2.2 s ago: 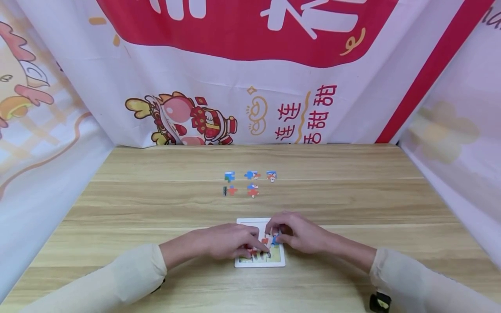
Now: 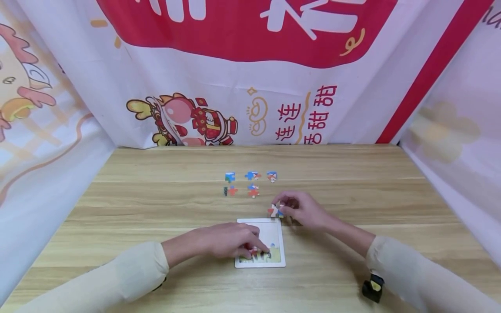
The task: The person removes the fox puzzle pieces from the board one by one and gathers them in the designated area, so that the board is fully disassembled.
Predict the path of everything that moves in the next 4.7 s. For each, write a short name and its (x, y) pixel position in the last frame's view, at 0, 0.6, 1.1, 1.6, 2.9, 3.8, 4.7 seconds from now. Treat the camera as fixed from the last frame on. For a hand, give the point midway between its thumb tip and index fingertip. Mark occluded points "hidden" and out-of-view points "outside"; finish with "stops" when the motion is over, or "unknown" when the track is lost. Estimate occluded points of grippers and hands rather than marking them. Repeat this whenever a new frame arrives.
red, white and blue puzzle piece: (276, 211) (275, 199) (275, 195) (274, 192) stops
left hand: (257, 254) (257, 254) (256, 253) (256, 254) (254, 253) (243, 248) (242, 250)
right hand: (272, 206) (273, 194) (273, 191) (272, 187) (271, 190) (269, 230) (262, 260)

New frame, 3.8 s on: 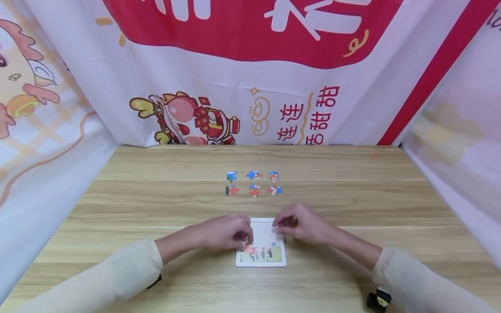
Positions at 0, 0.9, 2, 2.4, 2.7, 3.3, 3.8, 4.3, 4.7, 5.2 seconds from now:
green and orange corner puzzle piece: (247, 255) (246, 254) (247, 254) (247, 253) (246, 253) (246, 245) (243, 231) (239, 220) (231, 209) (229, 206)
left hand: (244, 247) (243, 249) (243, 248) (243, 247) (243, 246) (244, 237) (240, 225) (234, 212) (229, 203) (226, 201)
right hand: (271, 229) (263, 259) stops

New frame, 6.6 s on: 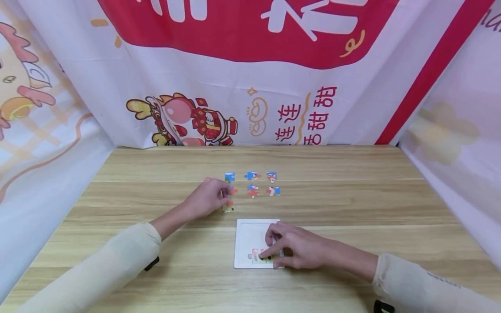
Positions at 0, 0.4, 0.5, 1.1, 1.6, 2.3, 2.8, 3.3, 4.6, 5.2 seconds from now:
green puzzle piece with fox legs: (258, 256) (258, 256) (258, 256) (258, 256) (258, 256) (260, 256) (260, 255) (260, 255) (259, 253) (255, 227)
left hand: (228, 199) (237, 207) (239, 210) (249, 236) (253, 252) (253, 256) (252, 256) (252, 257) (253, 247) (251, 222)
right hand: (262, 261) (262, 262) (263, 262) (272, 260) (274, 264) stops

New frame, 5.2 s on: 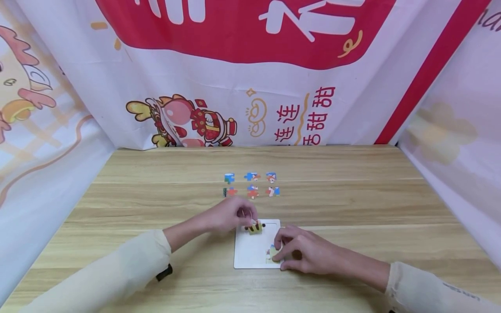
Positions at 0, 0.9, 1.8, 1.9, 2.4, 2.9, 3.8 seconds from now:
green puzzle piece with fox legs: (254, 227) (252, 205) stops
left hand: (251, 222) (249, 201) (250, 200) (250, 200) (250, 214) (242, 237) (243, 242)

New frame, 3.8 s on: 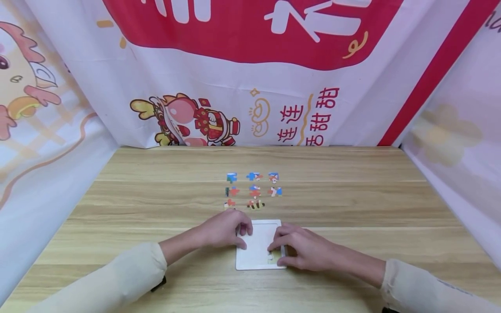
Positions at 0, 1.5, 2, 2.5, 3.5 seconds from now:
yellow-green corner puzzle piece: (275, 256) (275, 255) (276, 238) (278, 217) hidden
right hand: (268, 258) (266, 253) (269, 233) (273, 210) unknown

